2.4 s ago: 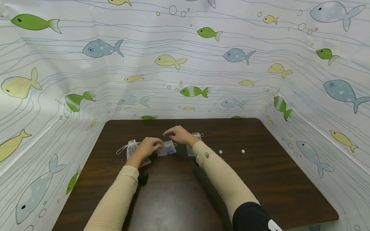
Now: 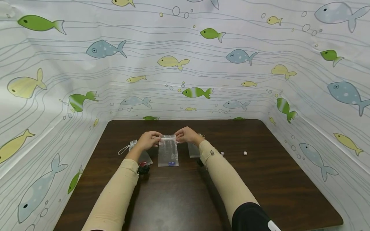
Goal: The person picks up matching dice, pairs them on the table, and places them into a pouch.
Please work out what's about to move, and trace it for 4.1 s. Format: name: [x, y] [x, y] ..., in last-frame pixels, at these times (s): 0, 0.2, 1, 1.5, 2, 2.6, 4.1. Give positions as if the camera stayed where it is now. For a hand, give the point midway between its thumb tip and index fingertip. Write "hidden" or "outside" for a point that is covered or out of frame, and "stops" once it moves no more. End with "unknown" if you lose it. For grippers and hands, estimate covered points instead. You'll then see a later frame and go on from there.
left hand: [158, 138] [156, 138] [153, 139] [151, 134] [169, 133] [183, 145] [186, 148]
right hand: [172, 139] [172, 139] [174, 138] [181, 133] [196, 133] [204, 143] [200, 147]

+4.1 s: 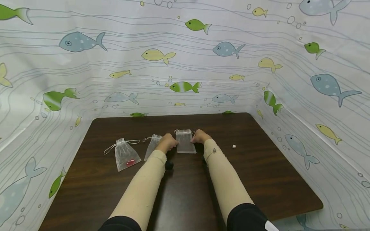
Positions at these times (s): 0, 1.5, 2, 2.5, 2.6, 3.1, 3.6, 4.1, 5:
sheer white drawstring pouch: [185, 142] [183, 138] [184, 129] [186, 135] [185, 136] [184, 139] stops
left hand: [175, 145] [173, 141] [175, 131] [175, 142] [176, 144] [175, 144] [175, 135] stops
right hand: [189, 143] [186, 137] [185, 130] [190, 141] [189, 141] [188, 143] [188, 144] [187, 144] [190, 142]

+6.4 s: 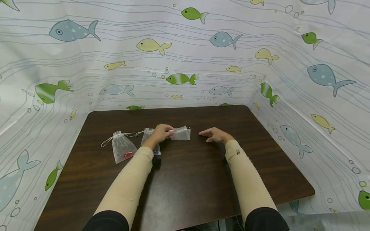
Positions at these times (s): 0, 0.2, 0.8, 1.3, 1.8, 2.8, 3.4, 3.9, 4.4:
right hand: [200, 138] [200, 138] [196, 134] [191, 134] [190, 134] [223, 131] [225, 137] [223, 135] [213, 132]

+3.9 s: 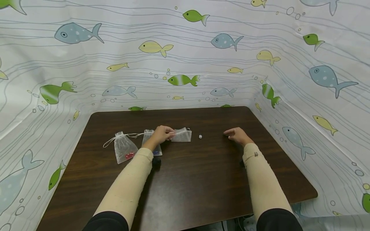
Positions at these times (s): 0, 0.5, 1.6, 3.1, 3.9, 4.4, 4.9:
right hand: [224, 136] [214, 133] [201, 134] [196, 137] [194, 137] [194, 137] [191, 130]

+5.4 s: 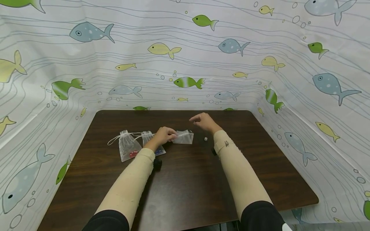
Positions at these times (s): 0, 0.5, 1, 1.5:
right hand: [189, 122] [179, 123] [193, 127] [200, 138]

